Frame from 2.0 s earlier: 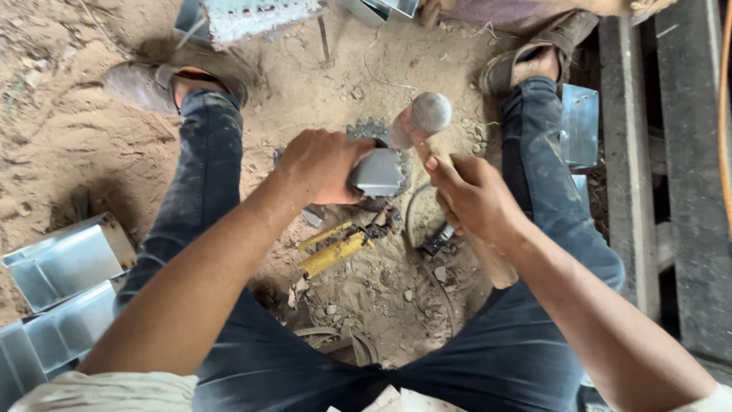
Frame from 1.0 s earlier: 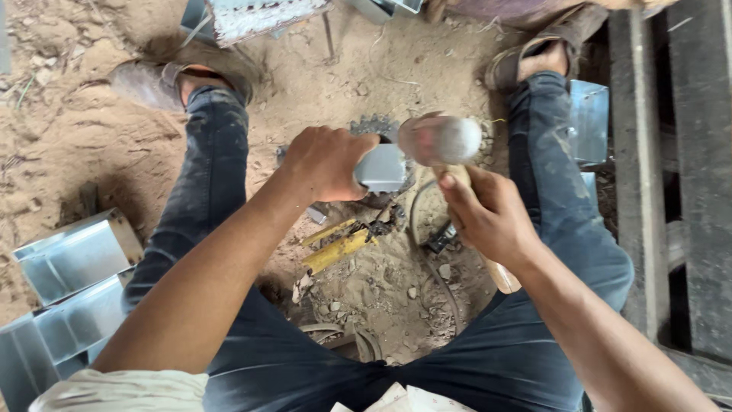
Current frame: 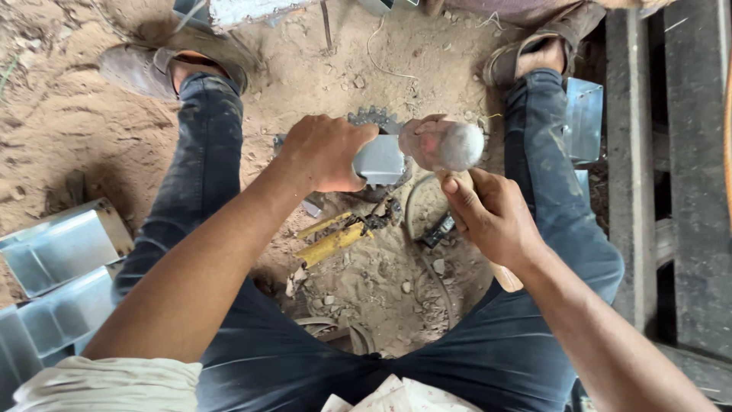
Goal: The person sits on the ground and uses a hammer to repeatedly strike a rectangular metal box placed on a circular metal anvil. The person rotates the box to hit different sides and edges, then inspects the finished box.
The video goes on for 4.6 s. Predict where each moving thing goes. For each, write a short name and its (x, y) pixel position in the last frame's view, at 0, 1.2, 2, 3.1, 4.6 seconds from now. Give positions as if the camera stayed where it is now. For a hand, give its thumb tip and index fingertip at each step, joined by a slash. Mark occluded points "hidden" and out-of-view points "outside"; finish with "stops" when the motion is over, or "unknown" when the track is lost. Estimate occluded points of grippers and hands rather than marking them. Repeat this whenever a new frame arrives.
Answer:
rectangular sheet-metal box: (380, 159) (397, 116) (411, 126) (413, 129) (368, 143)
hammer with wooden handle: (460, 187) (439, 172) (448, 155) (446, 158) (448, 230)
left hand: (355, 185)/(364, 143) (410, 157)/(383, 120) (420, 159)/(396, 120) (419, 154)/(396, 118) (360, 174)/(355, 125)
right hand: (445, 176)/(454, 205) (423, 160)/(432, 196) (435, 158)/(437, 189) (429, 154)/(429, 183) (441, 218)/(442, 242)

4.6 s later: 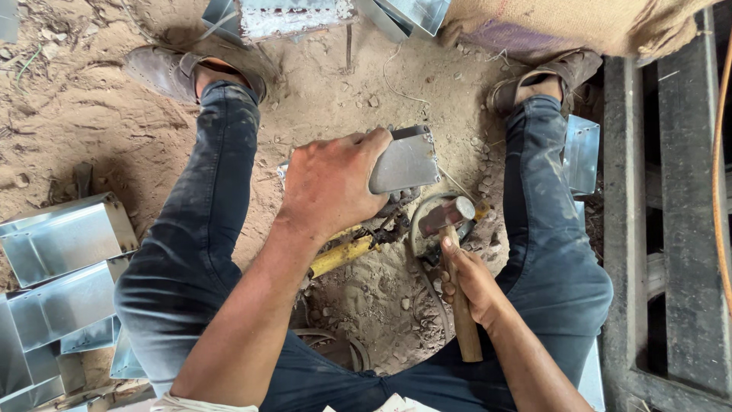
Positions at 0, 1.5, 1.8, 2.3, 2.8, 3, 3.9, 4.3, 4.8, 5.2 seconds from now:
rectangular sheet-metal box: (391, 164) (371, 162) (373, 158) (377, 161) (370, 172) (368, 170) (364, 174) (364, 176) (361, 171) (428, 187)
hammer with wooden handle: (453, 252) (453, 255) (455, 256) (458, 257) (457, 262) (469, 249) (477, 212) (475, 207) (470, 237) (472, 228)
left hand: (381, 192)/(381, 145) (386, 207)/(392, 184) (401, 205)/(398, 182) (377, 134)/(402, 113) (376, 171)/(407, 144) (378, 172)/(406, 145) (383, 176)/(396, 147) (388, 177)/(398, 150) (379, 168)/(394, 143) (374, 174)/(398, 132)
right hand: (448, 239)/(446, 263) (441, 242)/(444, 268) (441, 242)/(442, 266) (447, 244)/(443, 263) (452, 241)/(442, 267) (475, 235)/(456, 259) (463, 205)/(469, 232) (464, 193)/(463, 221) (471, 220)/(458, 242) (474, 215)/(457, 235)

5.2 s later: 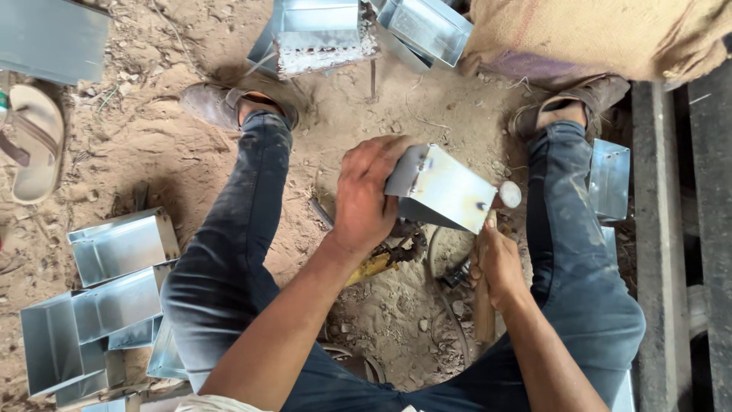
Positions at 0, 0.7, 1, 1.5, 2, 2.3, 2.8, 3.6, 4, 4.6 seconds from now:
rectangular sheet-metal box: (438, 189) (391, 166) (389, 169) (392, 167) (393, 167) (392, 166) (390, 167) (401, 171) (426, 173) (422, 177)
hammer with wooden handle: (488, 235) (501, 229) (483, 233) (492, 216) (490, 235) (512, 222) (494, 225) (509, 226) (505, 205) (422, 211)
left hand: (388, 178)/(408, 139) (412, 167)/(429, 146) (410, 171)/(427, 146) (407, 169)/(426, 147) (406, 167)/(430, 146) (406, 169)/(426, 146) (405, 168)/(424, 148) (405, 162)/(420, 135) (393, 177)/(389, 148) (409, 172)/(393, 144)
right hand: (490, 222)/(474, 242) (509, 222)/(491, 241) (479, 222)/(473, 247) (481, 205)/(470, 226) (484, 221)/(478, 244) (514, 219)/(489, 232) (487, 221)/(469, 241) (511, 224)/(496, 241) (507, 219)/(490, 233) (416, 212)/(427, 236)

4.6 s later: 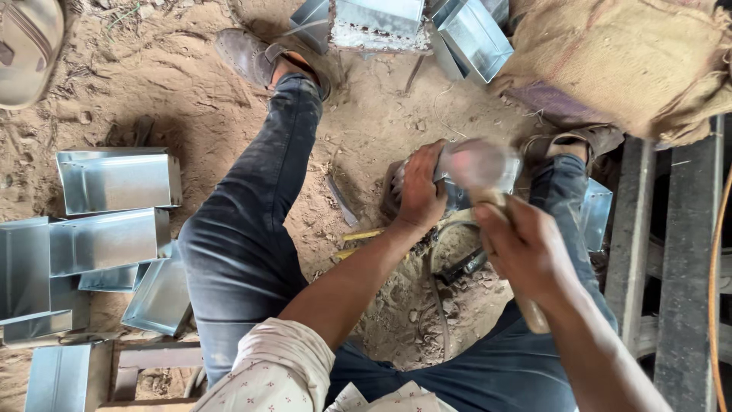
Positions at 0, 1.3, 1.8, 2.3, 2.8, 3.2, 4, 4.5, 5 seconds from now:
rectangular sheet-metal box: (460, 181) (462, 177) (480, 178) (440, 178) (425, 175) (439, 181) (519, 151) (461, 201) (465, 212)
hammer with wooden handle: (492, 209) (497, 178) (552, 221) (505, 273) (502, 272) (501, 276) (492, 279) (486, 278) (482, 288)
left hand: (447, 173)/(441, 142) (437, 181)/(440, 147) (444, 177)/(449, 139) (414, 162)/(407, 127) (415, 173)/(383, 163) (426, 220)/(434, 203) (507, 194)/(500, 174) (408, 148)/(439, 157) (366, 146)/(429, 157)
right hand: (489, 209)/(487, 235) (488, 175)/(486, 206) (561, 220)/(529, 234) (509, 258)/(498, 268) (507, 257)/(490, 275) (507, 260)/(488, 276) (494, 262)/(474, 278) (489, 260)/(469, 273) (487, 259)/(472, 272)

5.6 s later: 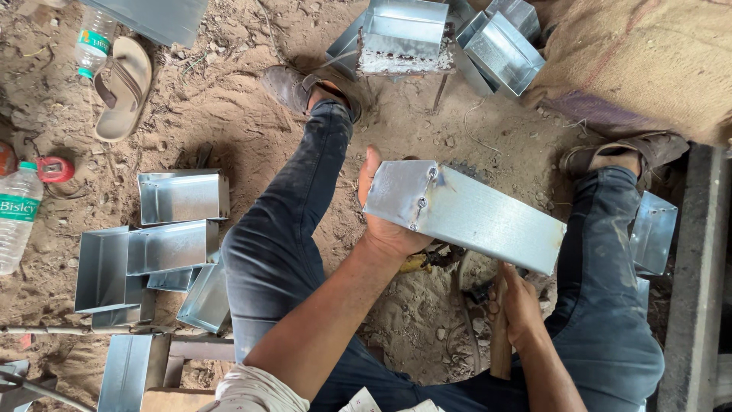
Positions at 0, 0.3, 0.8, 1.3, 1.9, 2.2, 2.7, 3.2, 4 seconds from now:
rectangular sheet-metal box: (463, 215) (465, 217) (408, 205) (395, 200) (488, 261) (489, 300) (500, 272) (542, 220) (467, 168)
hammer with wooden handle: (503, 295) (505, 298) (503, 282) (503, 285) (516, 315) (544, 276) (551, 271) (531, 280) (547, 278)
left hand: (365, 154)/(420, 164) (360, 156)/(416, 167) (364, 172)/(379, 172) (344, 184)/(371, 169) (407, 226)/(448, 250) (503, 271)/(519, 231) (513, 294)/(508, 282) (558, 257)/(553, 231) (483, 204)/(473, 192)
right hand: (506, 265)/(492, 277) (505, 264)/(489, 277) (502, 266)/(487, 284) (503, 266)/(490, 286) (562, 268)/(504, 258) (547, 287)/(507, 254) (531, 273)/(524, 255) (503, 274)/(509, 271) (539, 277)/(530, 278)

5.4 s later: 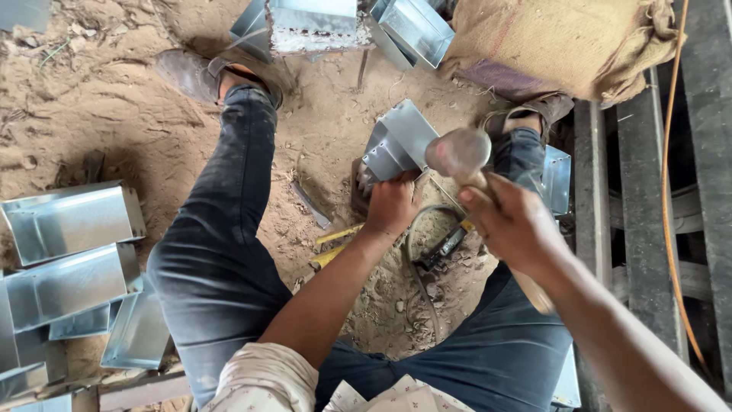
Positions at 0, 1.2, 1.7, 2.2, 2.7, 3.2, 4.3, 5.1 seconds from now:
rectangular sheet-metal box: (401, 143) (402, 141) (399, 139) (416, 153) (461, 134) (466, 134) (421, 167) (405, 164)
hammer with wooden handle: (480, 195) (503, 174) (483, 186) (486, 240) (465, 263) (465, 262) (428, 299) (442, 280)
left hand: (426, 179)/(422, 171) (421, 177)/(419, 169) (422, 181)/(418, 168) (443, 187)/(422, 193) (487, 197)/(478, 177) (492, 205)/(481, 185) (384, 177)/(382, 183) (391, 200)/(363, 170)
right hand: (468, 197)/(479, 214) (485, 179)/(478, 200) (480, 182)/(478, 202) (493, 230)/(474, 243) (473, 237)/(454, 257) (472, 236)/(452, 256) (421, 285)/(412, 294) (436, 268)/(429, 273)

